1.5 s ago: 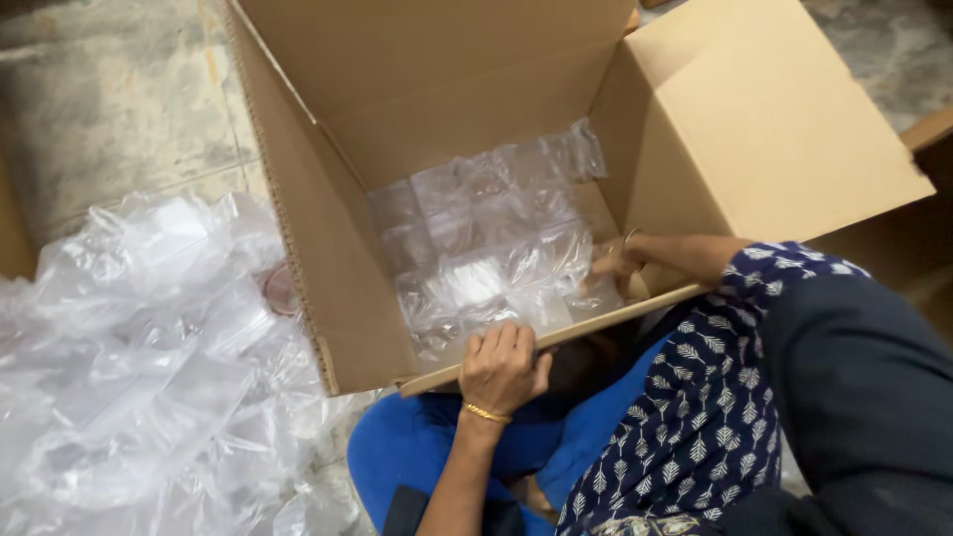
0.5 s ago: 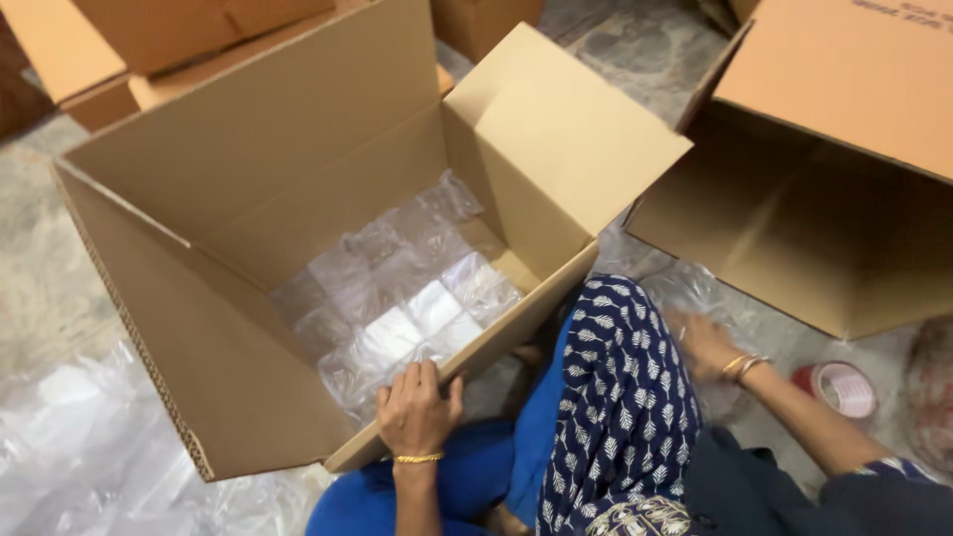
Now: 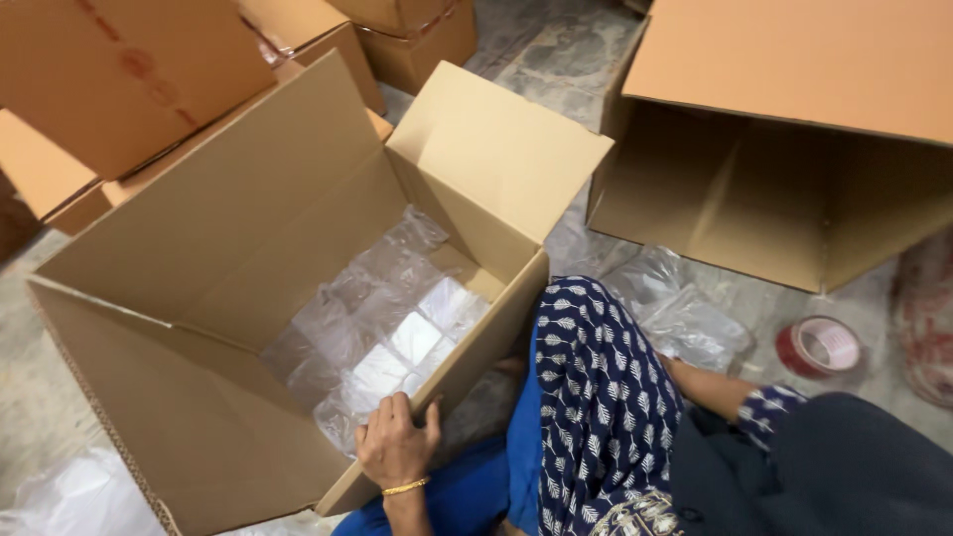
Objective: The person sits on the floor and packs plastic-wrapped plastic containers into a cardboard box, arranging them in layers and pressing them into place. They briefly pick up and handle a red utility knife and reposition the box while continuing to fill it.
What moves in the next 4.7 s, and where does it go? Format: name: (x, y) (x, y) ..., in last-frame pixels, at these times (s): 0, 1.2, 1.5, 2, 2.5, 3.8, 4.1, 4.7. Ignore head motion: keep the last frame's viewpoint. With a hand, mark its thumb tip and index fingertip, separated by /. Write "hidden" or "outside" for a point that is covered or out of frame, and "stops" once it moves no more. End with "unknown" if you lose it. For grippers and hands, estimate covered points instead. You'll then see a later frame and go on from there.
open brown cardboard box: (335, 298) (348, 275) (361, 263) (384, 253) (384, 251) (352, 288) (343, 291) (342, 298)
plastic-wrapped clear container: hidden (410, 288) (440, 244) (448, 265) (449, 266) (431, 254) stops
plastic-wrapped clear container: (648, 280) (648, 280) (648, 280) (648, 280) (648, 280) (632, 264) (640, 203) (468, 247)
left hand: (436, 400)/(409, 411) (436, 314)/(375, 242) (457, 270)/(412, 213) (474, 283)/(441, 239) (482, 278)/(450, 241) (461, 368)/(430, 354) (463, 366)/(432, 352) (477, 372)/(440, 343)
right hand: (603, 385)/(588, 336) (457, 353)/(447, 308) (456, 372)/(477, 353) (462, 369)/(483, 352) (465, 374)/(485, 358) (608, 289)/(613, 235) (612, 223)/(668, 170) (497, 265)/(445, 268)

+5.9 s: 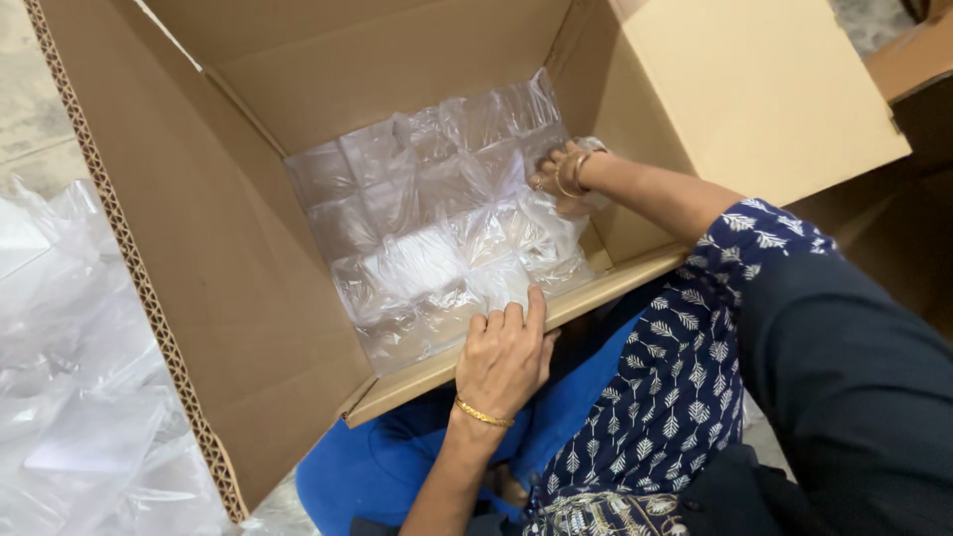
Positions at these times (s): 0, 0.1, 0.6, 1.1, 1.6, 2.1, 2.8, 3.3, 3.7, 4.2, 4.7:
open brown cardboard box: (424, 186) (424, 184) (433, 184) (432, 155) (435, 138) (441, 140) (428, 155) (429, 175) (433, 183) (431, 193) (444, 165)
plastic-wrapped clear container: (744, 377) (744, 377) (744, 377) (744, 377) (744, 377) (745, 351) (644, 179) (597, 223) (598, 229) (594, 235) (577, 225)
left hand: (551, 339)/(534, 288) (552, 337)/(534, 287) (552, 340)/(536, 291) (538, 325)/(519, 278) (527, 307)/(504, 268) (532, 300)/(512, 275) (537, 309)/(517, 277) (553, 320)/(530, 282) (554, 324)/(536, 291) (551, 330)/(535, 295) (559, 329)/(531, 290)
right hand: (576, 216)/(530, 185) (579, 220)/(532, 186) (528, 200)/(532, 148) (534, 204)/(527, 166) (675, 348)/(704, 306) (693, 333)/(741, 301) (646, 211)/(641, 121) (618, 259)/(569, 233) (583, 267)/(555, 218) (569, 251)/(552, 213) (555, 244)/(536, 208)

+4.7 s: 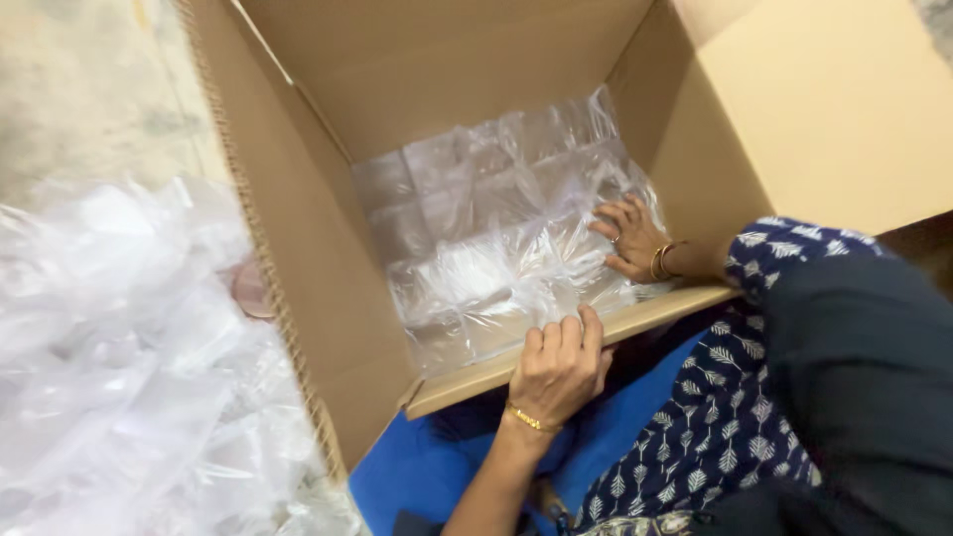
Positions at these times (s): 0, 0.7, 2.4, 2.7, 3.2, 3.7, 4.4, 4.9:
open brown cardboard box: (499, 179) (498, 163) (530, 156) (529, 158) (533, 167) (524, 167) (526, 197) (526, 197)
red utility knife: hidden hidden hidden hidden hidden hidden (257, 344) (504, 373)
plastic-wrapped clear container: (625, 246) (647, 256) hidden hidden hidden hidden hidden hidden
left hand: (608, 348)/(582, 307) (557, 328)/(525, 298) (287, 408)/(208, 417) (288, 384)/(223, 392) (330, 224)/(325, 218) (320, 232)/(318, 235) (200, 485)/(189, 511) (547, 470)/(513, 473)
right hand: (602, 263)/(584, 226) (821, 294)/(856, 277) (744, 220)/(794, 162) (552, 295)/(558, 267) (571, 316)/(576, 290) (564, 329)/(574, 303) (539, 345)/(541, 314) (561, 447)/(519, 445)

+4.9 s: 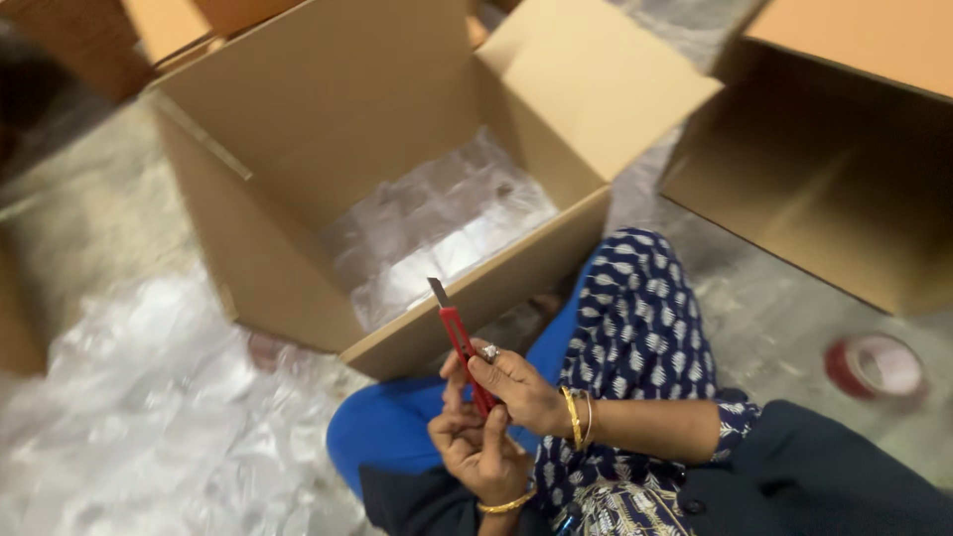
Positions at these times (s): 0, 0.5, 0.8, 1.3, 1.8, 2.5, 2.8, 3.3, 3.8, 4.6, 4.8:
open brown cardboard box: (417, 186) (417, 186) (417, 186) (417, 186) (417, 186) (417, 186) (417, 186) (417, 186) (417, 186) (410, 183) (379, 204)
red utility knife: (463, 351) (502, 350) (533, 359) (586, 351) (583, 326) (621, 314) (659, 292) (721, 251) (761, 267) (727, 308) (727, 308)
left hand: (499, 411)/(469, 418) (508, 435)/(491, 433) (502, 444)/(483, 452) (505, 443)/(484, 437) (511, 433)/(503, 427) (526, 415)/(517, 411) (518, 398)/(506, 396) (469, 345)/(459, 346) (436, 351)/(426, 355) (357, 400)/(346, 405) (380, 382)/(370, 387)
right hand: (470, 359)/(444, 371) (509, 374)/(491, 390) (522, 391)/(506, 406) (553, 369)/(520, 363) (574, 355)/(545, 356) (618, 352)/(592, 316) (655, 309)/(641, 277) (694, 284)/(707, 254) (749, 278)/(755, 253) (488, 277)/(477, 265) (456, 312)/(441, 294)

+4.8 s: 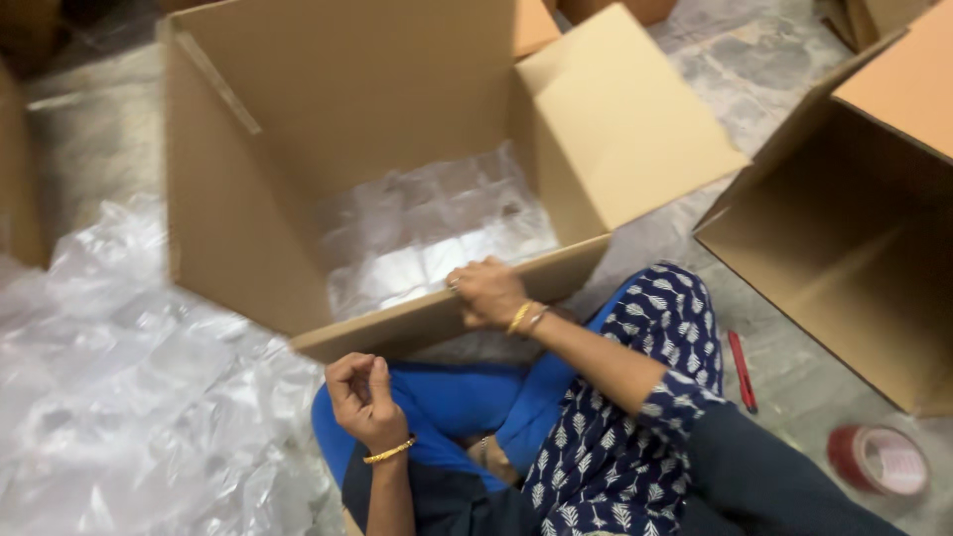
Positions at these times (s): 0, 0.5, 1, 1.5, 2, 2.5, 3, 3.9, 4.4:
open brown cardboard box: (417, 186) (396, 200) (394, 200) (372, 209) stops
plastic-wrapped clear container: hidden (244, 403) (240, 412) (302, 434) (489, 184) (548, 259) hidden hidden hidden
plastic-wrapped clear container: hidden hidden hidden hidden hidden hidden (285, 477) (393, 360) (492, 269)
left hand: (377, 361)/(366, 364) (253, 410)/(243, 423) (280, 395)/(206, 398) (366, 427)/(282, 467) (409, 377)/(345, 376) (409, 373)/(367, 363) (310, 450)/(259, 454) (406, 404)/(333, 375) outside
right hand: (463, 309)/(454, 288) (437, 323)/(430, 304) (441, 324)/(434, 302) (410, 412)/(381, 318) (509, 204)/(501, 174) (582, 285)/(567, 260) (493, 300)/(477, 272) (432, 382)/(386, 388) (492, 298)/(471, 292)

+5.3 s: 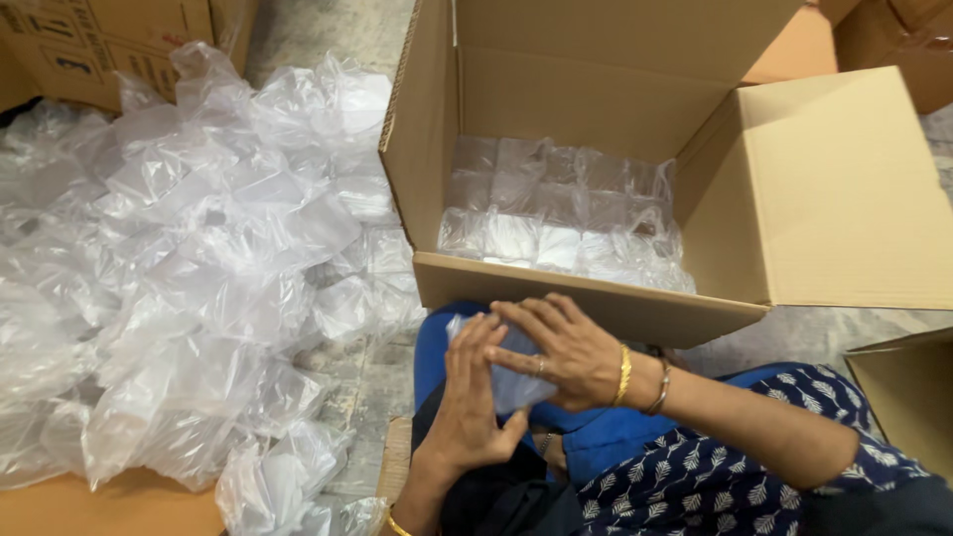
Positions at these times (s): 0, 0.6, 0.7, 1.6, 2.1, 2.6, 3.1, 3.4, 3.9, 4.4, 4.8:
plastic-wrapped clear container: (509, 365) (566, 264) (561, 263) hidden hidden hidden hidden hidden hidden hidden hidden
plastic-wrapped clear container: (268, 484) (268, 484) (242, 478) (486, 292) (510, 257) (520, 252) (503, 257) hidden hidden hidden hidden
plastic-wrapped clear container: (316, 451) (316, 451) (316, 451) (316, 451) (316, 451) (300, 454) (418, 391) (514, 175) (467, 241) (468, 253) (464, 243)
left hand: (526, 407)/(494, 325) (313, 421)/(253, 391) (288, 460)/(219, 433) (517, 327)/(456, 270) (316, 386)/(251, 368) (358, 442)/(297, 412) (467, 408)/(412, 308) (507, 355)/(453, 316) (525, 363)/(504, 329) (530, 365)/(515, 337) (453, 340)/(422, 321)
right hand: (537, 400)/(481, 341) (569, 293)/(538, 277) (571, 291)/(540, 271) (504, 355)/(479, 355) (517, 284)/(479, 251) (520, 273)/(491, 245) (467, 425)/(439, 389) (499, 229)/(537, 156) (479, 275)/(460, 209) (488, 278)/(455, 258) (483, 264)/(463, 238)

